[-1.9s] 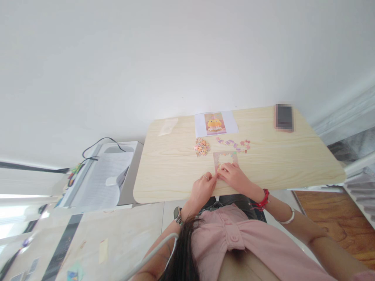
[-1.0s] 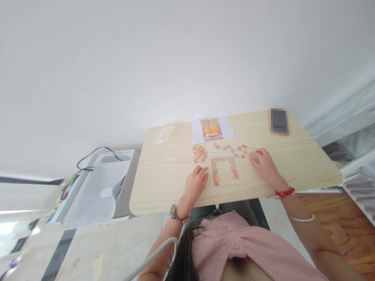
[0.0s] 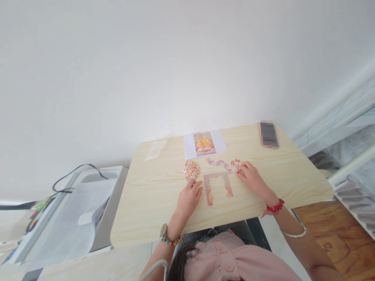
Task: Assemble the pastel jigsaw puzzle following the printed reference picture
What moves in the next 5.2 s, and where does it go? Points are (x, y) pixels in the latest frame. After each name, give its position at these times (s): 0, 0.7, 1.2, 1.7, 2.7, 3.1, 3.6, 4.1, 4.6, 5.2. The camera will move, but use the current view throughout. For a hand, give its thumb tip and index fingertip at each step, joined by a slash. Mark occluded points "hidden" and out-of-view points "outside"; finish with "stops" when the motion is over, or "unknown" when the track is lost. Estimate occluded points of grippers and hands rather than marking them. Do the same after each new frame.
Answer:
reddish pink puzzle piece: (233, 162) (233, 162) (232, 163) (233, 190) (239, 196) (239, 197) (231, 197) (231, 196) (231, 194) (233, 198)
left hand: (200, 188)/(202, 183) (198, 187)/(200, 182) (197, 188)/(200, 182) (200, 191)/(202, 185) (217, 199)/(218, 194) (221, 202)/(223, 197) (227, 206)/(229, 200) (226, 205)/(229, 198) (226, 206)/(230, 199) (207, 193)/(206, 179)
right hand: (239, 174)/(237, 173) (238, 166)/(237, 167) (233, 162)/(235, 167) (236, 190)/(237, 191) (243, 193)/(238, 195) (239, 197)/(240, 198) (231, 199)/(234, 198) (232, 198)/(233, 197) (233, 199)/(229, 195) (230, 191)/(223, 178)

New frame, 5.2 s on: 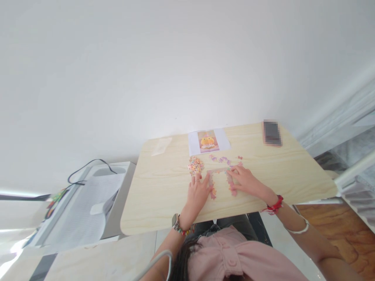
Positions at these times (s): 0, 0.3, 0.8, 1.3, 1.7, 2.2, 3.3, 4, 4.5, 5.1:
rose puzzle piece: (240, 158) (240, 158) (240, 158) (240, 158) hidden hidden (239, 157) (241, 158) (241, 182) (237, 195)
left hand: (210, 188)/(209, 175) (210, 187)/(209, 174) (210, 190)/(209, 174) (210, 189)/(208, 175) (206, 184)/(203, 168) (200, 183)/(197, 170) (196, 181)/(195, 170) (196, 182)/(195, 170) (199, 186)/(196, 174) (205, 192)/(204, 181)
right hand: (232, 187)/(226, 174) (232, 186)/(226, 174) (233, 193)/(228, 177) (234, 191)/(227, 178) (237, 169)/(234, 164) (213, 157)/(215, 156) (243, 159)/(241, 156) (242, 160)/(242, 161) (244, 186)/(243, 186) (238, 199)/(237, 198)

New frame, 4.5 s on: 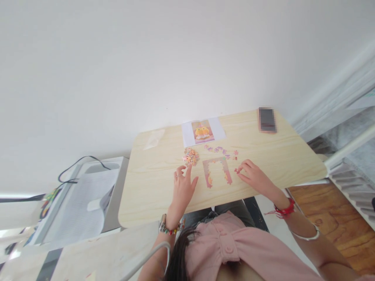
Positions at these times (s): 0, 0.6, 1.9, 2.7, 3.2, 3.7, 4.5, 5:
rose puzzle piece: (237, 170) (232, 183) stops
left hand: (195, 177)/(192, 165) (202, 183)/(199, 172) (203, 190)/(204, 180) (223, 195)/(229, 185) (224, 193)/(231, 184) (211, 181)/(215, 172) (196, 176)/(198, 169) (196, 176)/(197, 169)
right hand: (240, 174)/(238, 174) (234, 187)/(233, 186) (233, 187)/(230, 187) (233, 186)/(231, 185) (234, 186)/(232, 187) (237, 153)/(234, 155) (228, 146)/(226, 148) (237, 159)/(234, 160)

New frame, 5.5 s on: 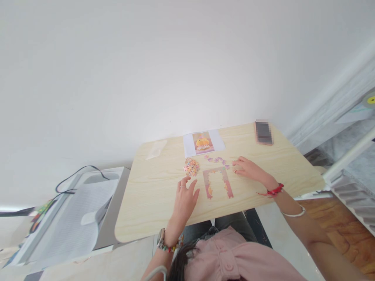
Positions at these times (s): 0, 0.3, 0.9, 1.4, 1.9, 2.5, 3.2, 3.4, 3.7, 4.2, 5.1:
dark red puzzle piece: (236, 171) (237, 174) (234, 177) (210, 202) (210, 202) (210, 202) (209, 202) (209, 202) (209, 201) (209, 197) (209, 197)
left hand: (196, 189)/(197, 181) (196, 191)/(197, 183) (199, 195)/(200, 187) (206, 205)/(210, 204) (207, 207)/(212, 204) (208, 207)/(211, 205) (209, 202)/(213, 200) (208, 198)/(210, 191) (207, 196)/(206, 183) (206, 191)/(206, 180) (195, 193)/(195, 184)
right hand: (237, 172)/(233, 169) (237, 175)/(238, 174) (235, 177)/(235, 179) (213, 201)/(212, 198) (213, 199)/(211, 197) (216, 200)/(215, 201) (222, 197)/(217, 192) (231, 187)/(226, 175) (230, 189)/(223, 174) (229, 185)/(222, 172) (206, 156)/(204, 157)

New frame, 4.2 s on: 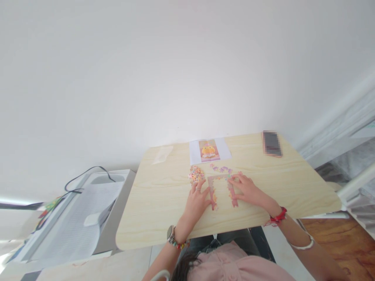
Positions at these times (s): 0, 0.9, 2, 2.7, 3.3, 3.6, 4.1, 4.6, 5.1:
pink and lilac puzzle piece: (212, 165) (211, 166) (224, 205) (216, 212) stops
left hand: (210, 201)/(211, 190) (199, 203)/(199, 194) (208, 211)/(209, 203) (210, 219)/(215, 212) (211, 220)/(218, 213) (212, 221)/(218, 213) (215, 217)/(219, 209) (208, 206)/(213, 203) (210, 210)/(216, 205)
right hand: (235, 197)/(228, 182) (211, 165)/(210, 165) (227, 205)/(229, 206) (218, 211)/(220, 211) (220, 212)/(220, 212) (220, 213)/(218, 213) (240, 190)/(235, 190) (242, 173)/(240, 172) (240, 173)/(239, 175)

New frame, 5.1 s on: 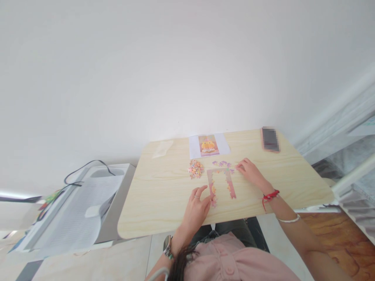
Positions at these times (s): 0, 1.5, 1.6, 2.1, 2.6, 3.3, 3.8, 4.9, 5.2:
light pink puzzle piece: (238, 167) (235, 199) stops
purple puzzle piece: (229, 165) (229, 165) (229, 165) (229, 165) (229, 165) (229, 165) (229, 164) (245, 186) (246, 189)
left hand: (208, 201)/(214, 197) (231, 208)/(236, 201) (231, 208)/(236, 201) (231, 207)/(234, 202) (226, 200)/(228, 189) (208, 196)/(210, 186) (210, 198)/(211, 185) (210, 201)/(212, 192) (207, 203)/(209, 194)
right hand: (238, 167)/(237, 169) (236, 202)/(237, 201) (236, 202)/(236, 201) (236, 201)/(235, 203) (237, 178)/(234, 178) (236, 170)/(237, 171) (231, 165)/(230, 166) (249, 188)/(243, 187) (247, 188)/(247, 187)

